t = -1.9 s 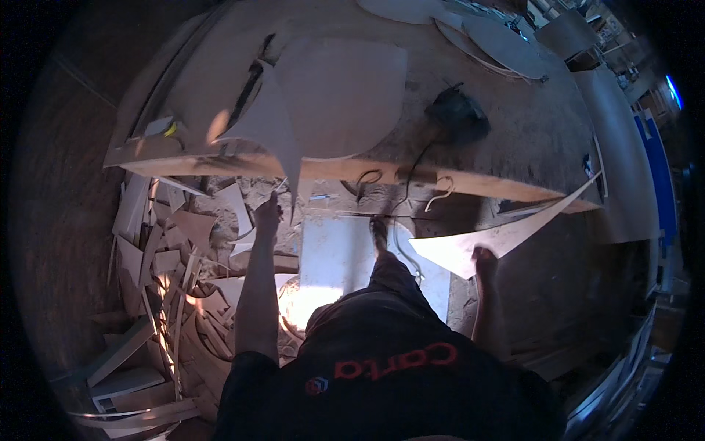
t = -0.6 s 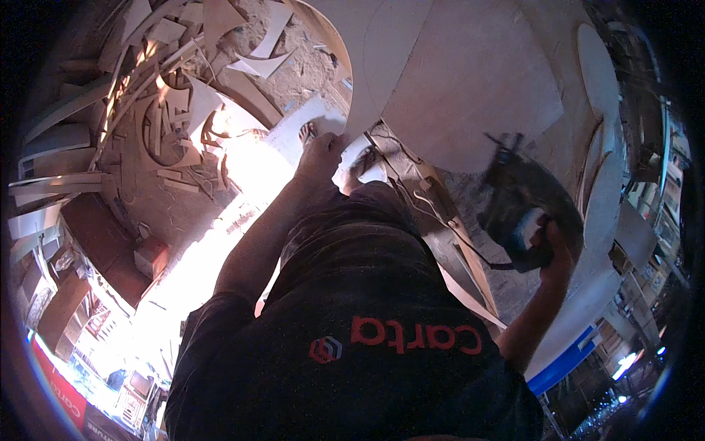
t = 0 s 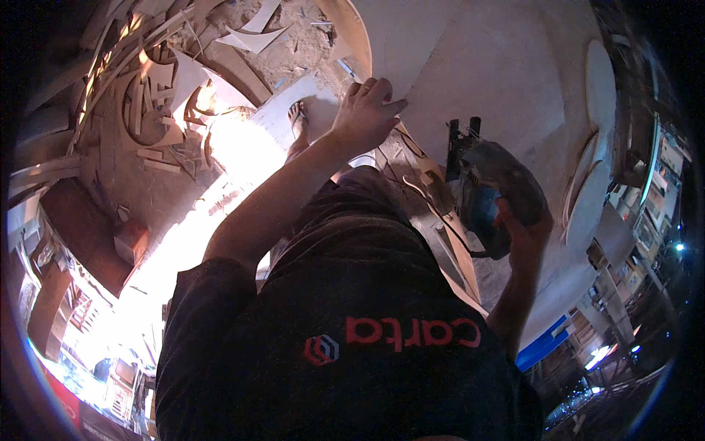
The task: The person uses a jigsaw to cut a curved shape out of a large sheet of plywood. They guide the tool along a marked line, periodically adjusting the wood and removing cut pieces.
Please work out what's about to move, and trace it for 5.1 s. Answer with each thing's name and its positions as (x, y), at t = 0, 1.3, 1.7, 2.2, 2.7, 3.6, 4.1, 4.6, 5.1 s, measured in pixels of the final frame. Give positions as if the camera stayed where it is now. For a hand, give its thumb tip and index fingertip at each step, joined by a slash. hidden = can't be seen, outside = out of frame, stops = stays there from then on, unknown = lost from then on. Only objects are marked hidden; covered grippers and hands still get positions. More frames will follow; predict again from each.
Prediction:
dark teal corded jigsaw: (496, 193) (434, 153) (437, 151) (436, 147) (434, 145) (432, 138) (431, 133) (428, 127) (425, 121)
plywood piece with concave edges and pointed tips: (403, 39) (414, 38) stops
left hand: (394, 121)/(402, 107) (371, 131)/(367, 144) (375, 133)/(371, 143) (373, 133)/(369, 142) (375, 132)/(371, 144) (376, 135)/(370, 152) (376, 138)/(372, 150) (377, 135)/(371, 153) (376, 137)/(368, 155)
right hand: (499, 203)/(515, 180) (440, 153)/(460, 128) stops

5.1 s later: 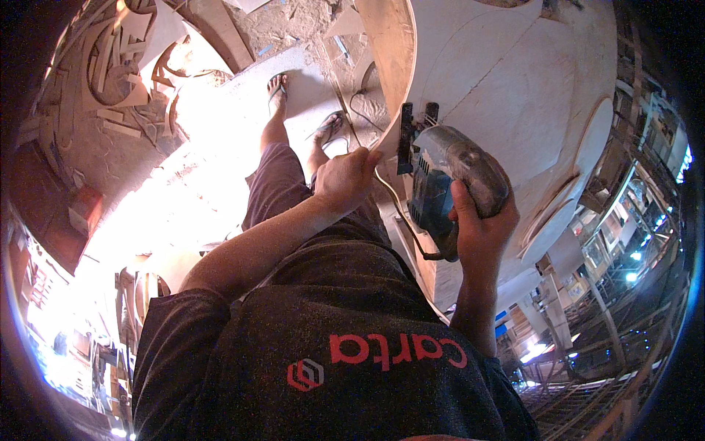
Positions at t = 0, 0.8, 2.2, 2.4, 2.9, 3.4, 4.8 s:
dark teal corded jigsaw: (454, 182) (454, 177) (457, 164) (455, 163) (449, 156) (441, 196) (444, 204)
plywood piece with concave edges and pointed tips: (451, 57) (451, 56) (451, 54) (451, 52) (443, 33) (423, 69) (429, 102)
left hand: (378, 153)/(362, 166) (376, 156)/(367, 164) (377, 159)/(365, 173) (373, 160)/(362, 172) (376, 141)/(367, 143) (384, 190)/(380, 190) (417, 52)/(386, 55)
right hand: (454, 185)/(478, 161) (456, 179)/(482, 154) (458, 171)/(488, 146) (456, 167)/(485, 143) (455, 147)/(470, 125) (436, 208)/(465, 172) (441, 220)/(466, 185)

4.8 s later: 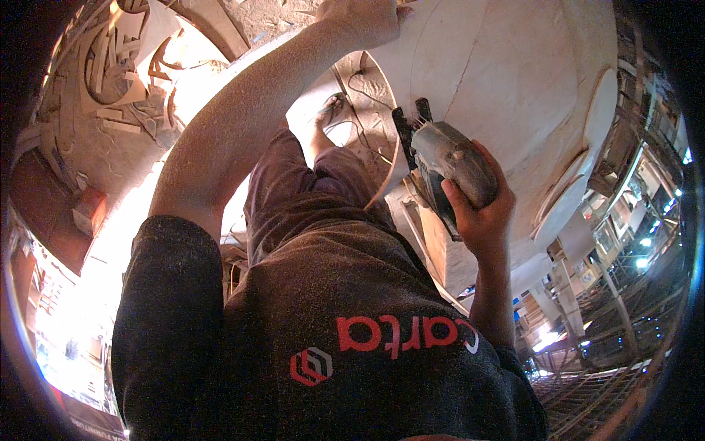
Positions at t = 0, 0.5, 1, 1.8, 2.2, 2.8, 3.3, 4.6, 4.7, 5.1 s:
dark teal corded jigsaw: (448, 165) (449, 164) (448, 163) (449, 157) (449, 153) (449, 147) (444, 178) (446, 188) (446, 189) (448, 179)
plywood piece with concave edges and pointed tips: (424, 64) (428, 59) (430, 58) (435, 54) (435, 53) (425, 49) (416, 88) (425, 94) (425, 94) (425, 86)
left hand: (407, 13)/(376, 20) (408, 14)/(378, 20) (410, 16)/(377, 21) (410, 15)/(379, 21) (407, 18)/(380, 22) (410, 12)/(376, 17) (389, 58)/(363, 66) (395, 71)/(372, 83) stops
right hand: (446, 183)/(470, 144) (447, 178)/(472, 144) (448, 174)/(475, 145) (448, 163)/(475, 138) (452, 158)/(478, 132) (448, 153)/(472, 125) (443, 195)/(466, 157) (444, 201)/(470, 166) (444, 201)/(470, 167) (445, 190)/(471, 156)

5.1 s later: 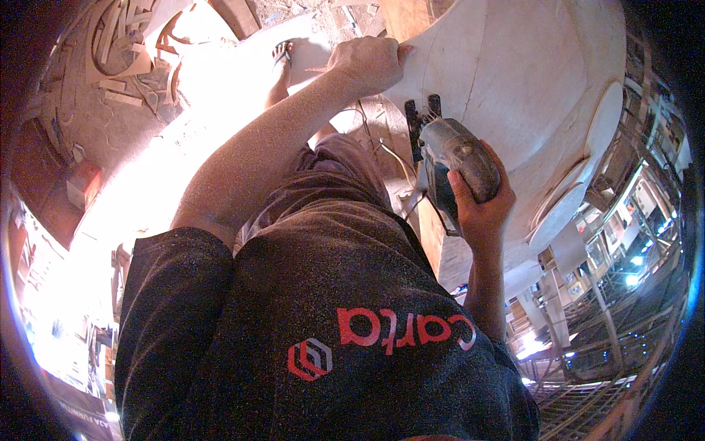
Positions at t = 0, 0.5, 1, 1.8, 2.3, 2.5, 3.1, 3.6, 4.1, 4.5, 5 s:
left hand: (411, 50)/(384, 61) (411, 50)/(387, 62) (410, 49)/(385, 59) (404, 220)/(388, 206) (329, 158)/(316, 154) (329, 112)/(289, 107) (386, 31)/(353, 34) (394, 69)/(375, 67) (391, 74)/(373, 76) stops
right hand: (452, 174)/(479, 143) (454, 167)/(479, 140) (451, 164)/(477, 136) (447, 161)/(474, 133) (443, 163)/(470, 132) (445, 166)/(472, 135) (446, 167)/(476, 135) (447, 177)/(474, 144) stops

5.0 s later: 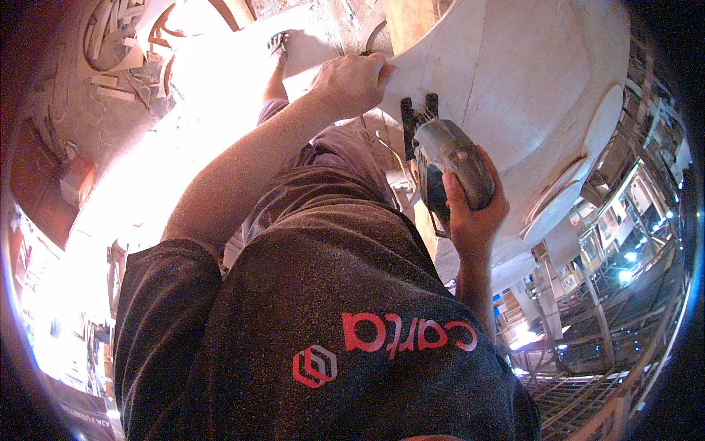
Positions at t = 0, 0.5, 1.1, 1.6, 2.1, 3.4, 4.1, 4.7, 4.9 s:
dark teal corded jigsaw: (449, 165) (450, 162) (451, 157) (452, 154) (451, 153) (451, 142) (452, 132) (454, 125) (455, 121)
plywood piece with concave edges and pointed tips: (436, 75) (436, 73) (437, 67) (440, 65) (441, 64) (452, 61) stops
left hand: (393, 69)/(375, 71) (394, 71)/(376, 71) (393, 72)/(373, 71) (393, 74)/(374, 76) (391, 80)/(372, 81) (380, 94)/(368, 92) (379, 98)/(367, 94) (378, 97)/(366, 100) (378, 97)/(366, 101)
right hand: (447, 176)/(475, 149) (446, 173)/(473, 148) (450, 165)/(477, 139) (448, 164)/(477, 140) (446, 164)/(476, 143) (448, 151)/(479, 136) (456, 139)/(484, 126) (462, 129)/(485, 119) (464, 126)/(485, 117)

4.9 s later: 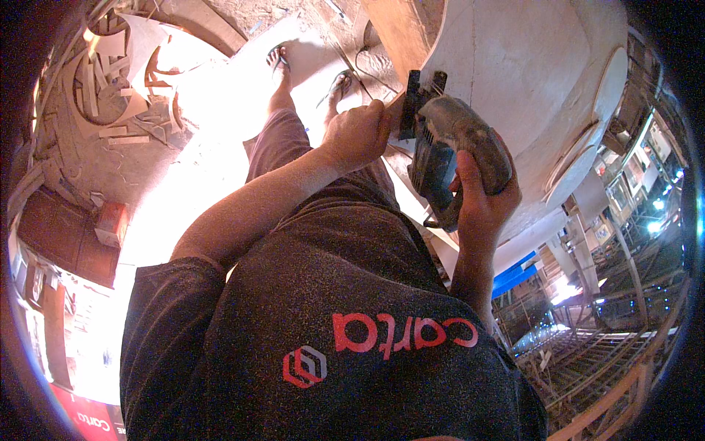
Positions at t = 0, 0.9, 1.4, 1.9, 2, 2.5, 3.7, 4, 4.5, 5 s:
dark teal corded jigsaw: (456, 150) (456, 141) (463, 136) (472, 174) stops
plywood piece with concave edges and pointed tips: (452, 64) (448, 60) (430, 39) (402, 57) (399, 52) (408, 65) (397, 60) (408, 56) (398, 68) (420, 70)
left hand: (386, 118)/(376, 120) (379, 124)/(383, 110) (369, 104)/(356, 98) (340, 77)/(327, 83) (335, 72)/(324, 76) (343, 76)/(329, 84) (340, 62)/(328, 76) (342, 64)/(327, 79) (348, 87)/(334, 94) (384, 117)/(369, 120)
right hand: (464, 152)/(485, 133) (461, 140)/(480, 123) (439, 126)/(470, 101) (460, 177)/(465, 165) (451, 178)/(453, 171) (421, 157)/(420, 154) (438, 167)/(451, 163) (442, 147)/(447, 146) (438, 148)/(447, 143) (486, 170)/(493, 156)

